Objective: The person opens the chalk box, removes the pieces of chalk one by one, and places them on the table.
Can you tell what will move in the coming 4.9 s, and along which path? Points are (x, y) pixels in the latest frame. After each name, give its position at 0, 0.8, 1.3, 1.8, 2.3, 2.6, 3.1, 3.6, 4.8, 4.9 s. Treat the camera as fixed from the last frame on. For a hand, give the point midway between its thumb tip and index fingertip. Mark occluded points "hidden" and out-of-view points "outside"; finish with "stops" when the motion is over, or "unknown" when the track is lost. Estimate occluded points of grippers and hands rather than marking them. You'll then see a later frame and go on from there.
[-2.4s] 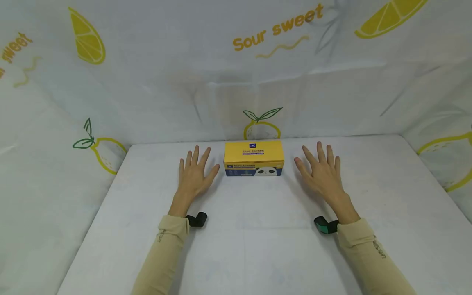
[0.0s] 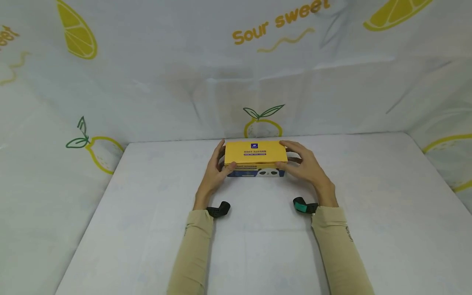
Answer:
left hand: (235, 151) (236, 153) (237, 153) (236, 153) (235, 152) (237, 154) (237, 151) (240, 153) (249, 146) (243, 143)
right hand: (284, 153) (283, 152) (284, 147) (288, 146) (290, 143) (290, 140) (287, 144) (282, 151) stops

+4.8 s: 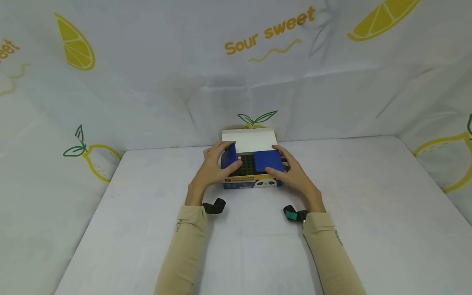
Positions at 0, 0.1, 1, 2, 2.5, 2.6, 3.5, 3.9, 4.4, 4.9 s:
left hand: (244, 152) (237, 149) (228, 159) (237, 162) stops
right hand: (275, 157) (276, 157) (275, 157) (277, 156) (263, 152) (265, 151) (296, 163) (296, 162) (271, 146) (245, 156)

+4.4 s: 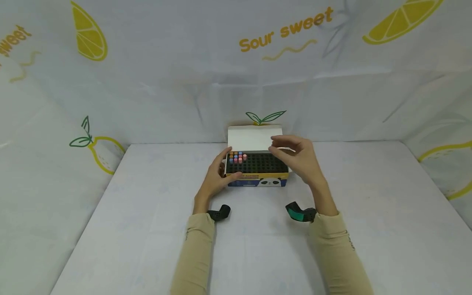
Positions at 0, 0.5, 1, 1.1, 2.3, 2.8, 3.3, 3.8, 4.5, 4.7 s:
light pink chalk stick: (245, 157) (245, 157) (245, 157) (245, 157) (273, 165) (301, 196) stops
right hand: (279, 146) (251, 155) (250, 158) (250, 157) (278, 160) (304, 188) (305, 189) (306, 190) (313, 183) (320, 175)

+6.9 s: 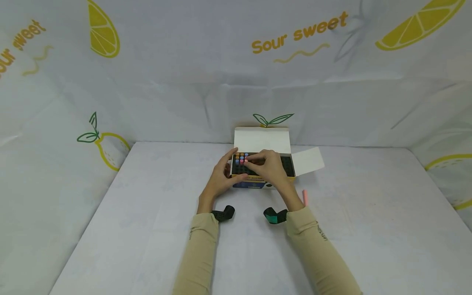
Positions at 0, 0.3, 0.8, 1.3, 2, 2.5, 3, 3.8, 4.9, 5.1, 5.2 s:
light pink chalk stick: (246, 161) (246, 161) (245, 159) (249, 157) (265, 166) (298, 180) (318, 199) (315, 203) stops
right hand: (251, 163) (251, 163) (250, 159) (253, 151) (273, 159) (303, 173) (322, 190) (317, 194) (319, 196) (320, 193) (324, 188)

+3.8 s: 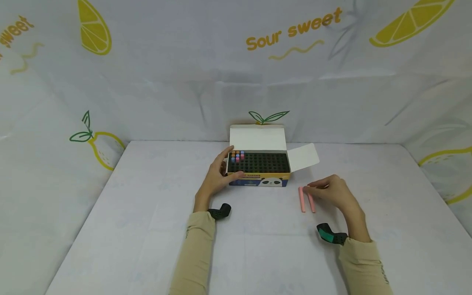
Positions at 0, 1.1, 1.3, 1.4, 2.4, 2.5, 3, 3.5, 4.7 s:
right hand: (312, 190) (314, 192) (316, 190) (320, 185) (291, 152) (281, 150) (250, 150) (247, 157) (247, 152)

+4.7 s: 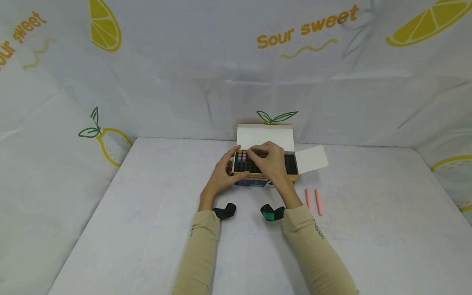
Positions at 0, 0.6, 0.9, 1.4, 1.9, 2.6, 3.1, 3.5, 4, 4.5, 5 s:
dark pink chalk stick: (249, 155) (249, 152) (251, 151) (264, 160) (291, 175) (329, 196) (331, 204) stops
right hand: (254, 152) (251, 147) (254, 144) (268, 153) (296, 170) (331, 187) (334, 194) stops

